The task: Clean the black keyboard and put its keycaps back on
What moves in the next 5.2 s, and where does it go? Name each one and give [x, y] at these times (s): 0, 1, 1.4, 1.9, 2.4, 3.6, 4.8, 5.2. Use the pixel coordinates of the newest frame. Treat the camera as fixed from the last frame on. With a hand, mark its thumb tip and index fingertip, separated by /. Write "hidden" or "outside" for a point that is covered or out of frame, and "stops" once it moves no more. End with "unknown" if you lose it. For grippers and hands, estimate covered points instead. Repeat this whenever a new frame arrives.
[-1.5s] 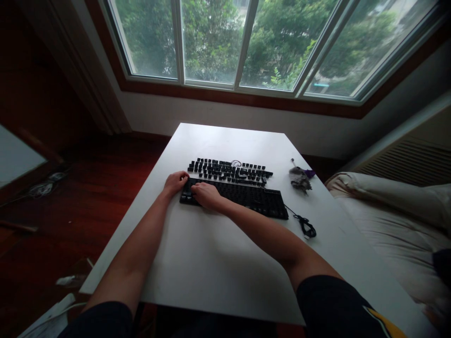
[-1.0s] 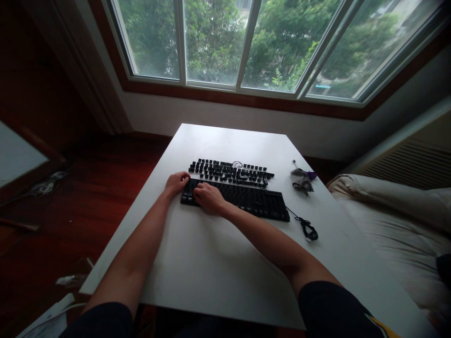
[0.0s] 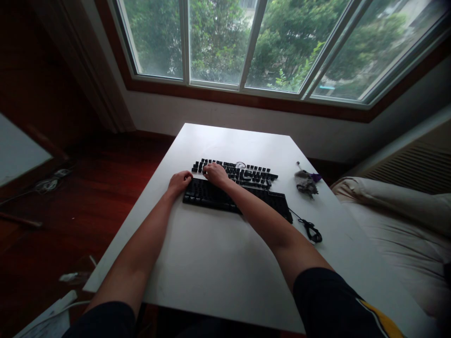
small black keycap: [204, 173] [201, 194] [201, 193] [203, 194] hidden hidden hidden hidden
small black keycap: [211, 178] [211, 178] [211, 178] [211, 178] [211, 178] [211, 178] [208, 179] [207, 194]
right hand: [205, 175]/[205, 173] [203, 197]/[203, 196] [204, 196]/[203, 197] [204, 198]/[204, 199] [204, 200]/[202, 196] [197, 213]/[194, 201] [208, 182]/[208, 180] [209, 196]/[207, 196]

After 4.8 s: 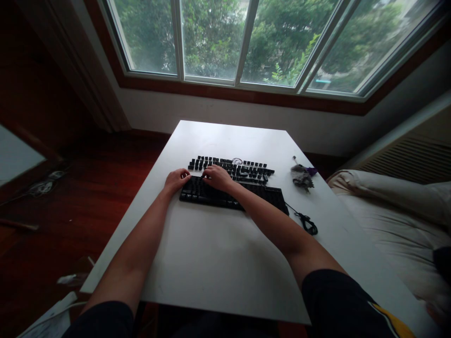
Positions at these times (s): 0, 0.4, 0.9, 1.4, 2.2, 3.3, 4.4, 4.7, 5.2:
small black keycap: [204, 176] [203, 191] [202, 191] [203, 191] [203, 192] hidden hidden hidden hidden
right hand: [204, 179]/[204, 177] [205, 193]/[204, 193] [204, 195]/[204, 193] [206, 193]/[206, 192] [206, 193]/[204, 195] [203, 208]/[203, 192] [211, 182]/[211, 179] [213, 175]/[213, 172] [212, 174]/[212, 171]

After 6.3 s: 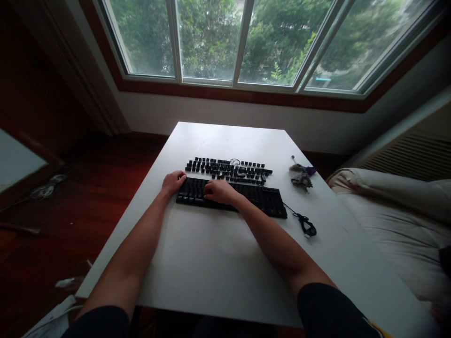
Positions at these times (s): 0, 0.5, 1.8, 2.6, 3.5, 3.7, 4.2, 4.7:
right hand: [206, 197]/[206, 195] [203, 195]/[206, 196] [206, 194]/[206, 192] [205, 193]/[204, 191] [208, 190]/[203, 187] [208, 191]/[203, 188] [200, 190]/[197, 191] [200, 191]/[198, 191]

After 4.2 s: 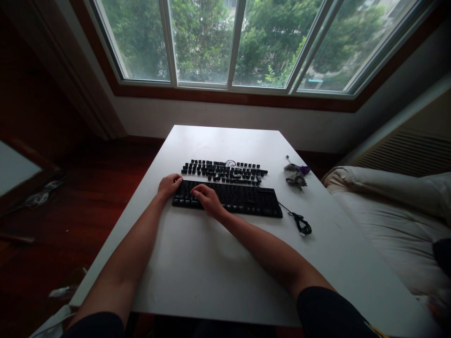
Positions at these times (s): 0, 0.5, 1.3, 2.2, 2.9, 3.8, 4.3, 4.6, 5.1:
right hand: [194, 192]/[192, 193] [194, 193]/[192, 193] [195, 195]/[194, 197] [191, 201]/[190, 203] [190, 202]/[190, 201] [188, 207]/[186, 203] [189, 205]/[190, 202] [188, 209]/[187, 203] [186, 212]/[181, 204]

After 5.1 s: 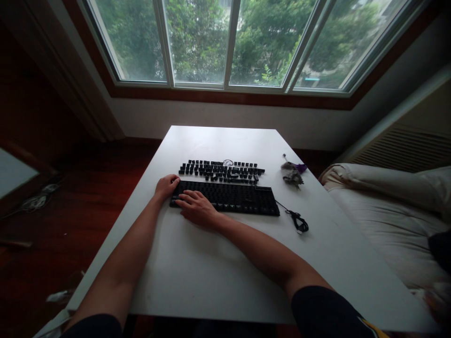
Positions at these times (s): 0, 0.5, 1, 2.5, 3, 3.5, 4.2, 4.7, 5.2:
small black keycap: [207, 178] [207, 178] [207, 178] [206, 178] [206, 179] [199, 195] stops
right hand: [183, 213]/[177, 204] [180, 219]/[173, 204] [181, 212]/[175, 200] [203, 185]/[204, 183] [207, 181]/[204, 181] [205, 196]/[198, 196] [204, 198]/[200, 198] stops

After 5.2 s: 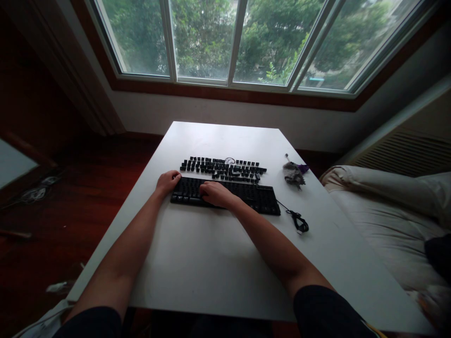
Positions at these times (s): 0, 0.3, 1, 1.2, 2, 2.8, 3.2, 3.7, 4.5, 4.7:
small black keycap: [214, 176] [214, 176] [214, 176] [214, 176] [214, 176] [213, 175] [212, 176] [210, 180] [206, 196] [206, 196]
right hand: [205, 197]/[202, 196] [204, 198]/[203, 195] [204, 196]/[204, 195] [205, 196]/[205, 196] [205, 196]/[205, 195] [215, 174]/[214, 173] [212, 176]/[212, 175] [211, 182]/[211, 181] [208, 196]/[206, 197] [207, 195]/[206, 196]

